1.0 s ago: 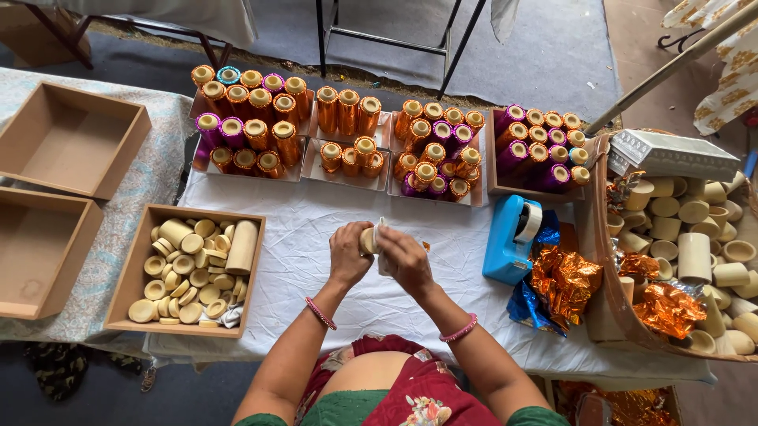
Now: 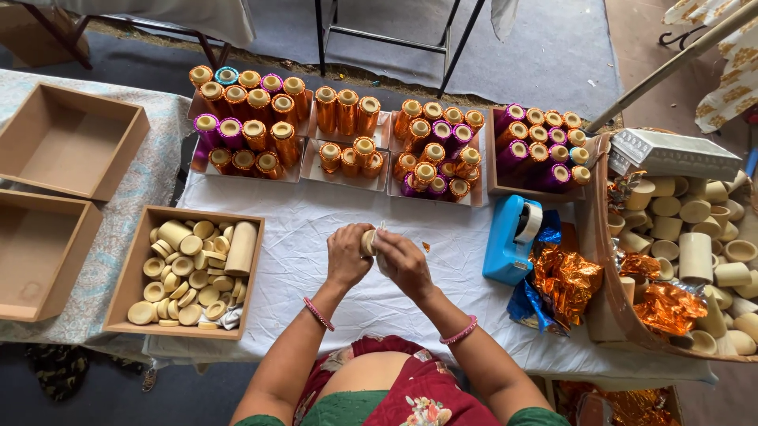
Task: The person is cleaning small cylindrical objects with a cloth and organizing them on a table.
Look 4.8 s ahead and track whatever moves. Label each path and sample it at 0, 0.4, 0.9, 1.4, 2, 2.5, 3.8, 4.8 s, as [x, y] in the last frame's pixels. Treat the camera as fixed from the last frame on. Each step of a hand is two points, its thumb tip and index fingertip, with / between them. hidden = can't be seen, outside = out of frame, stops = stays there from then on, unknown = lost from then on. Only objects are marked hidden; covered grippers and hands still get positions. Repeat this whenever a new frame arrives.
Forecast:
small white cloth: [384, 260] [372, 237] [385, 212] [359, 248] hidden hidden [394, 213] [381, 257]
left hand: [370, 249]/[371, 228] [375, 255]/[371, 230] [367, 229]/[375, 230] [355, 228]/[367, 221] [358, 226]/[373, 223] [361, 230]/[374, 225] [374, 237]/[382, 237] [373, 248]/[371, 224]
right hand: [380, 253]/[377, 240] [373, 253]/[371, 243] [385, 230]/[383, 217] [371, 265]/[356, 260] [387, 250]/[374, 242] [382, 248]/[372, 244] [388, 231]/[388, 220] [378, 248]/[376, 240]

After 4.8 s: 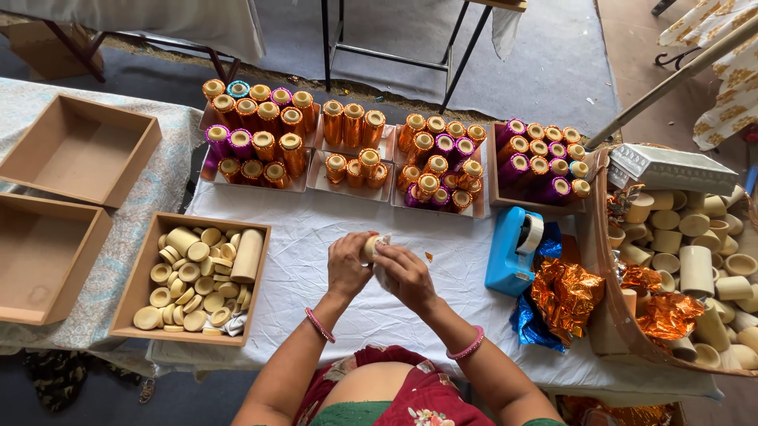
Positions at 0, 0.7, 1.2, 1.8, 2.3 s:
small white cloth: [384, 267] [390, 263] [398, 257] [395, 259] [386, 273]
left hand: [376, 259]/[374, 234] [377, 260]/[374, 235] [373, 259]/[370, 228] [374, 241]/[358, 220] [360, 229]/[342, 224]
right hand: [381, 258]/[378, 250] [388, 259]/[386, 249] [397, 256]/[395, 244] [401, 250]/[399, 238] [391, 255]/[391, 243]

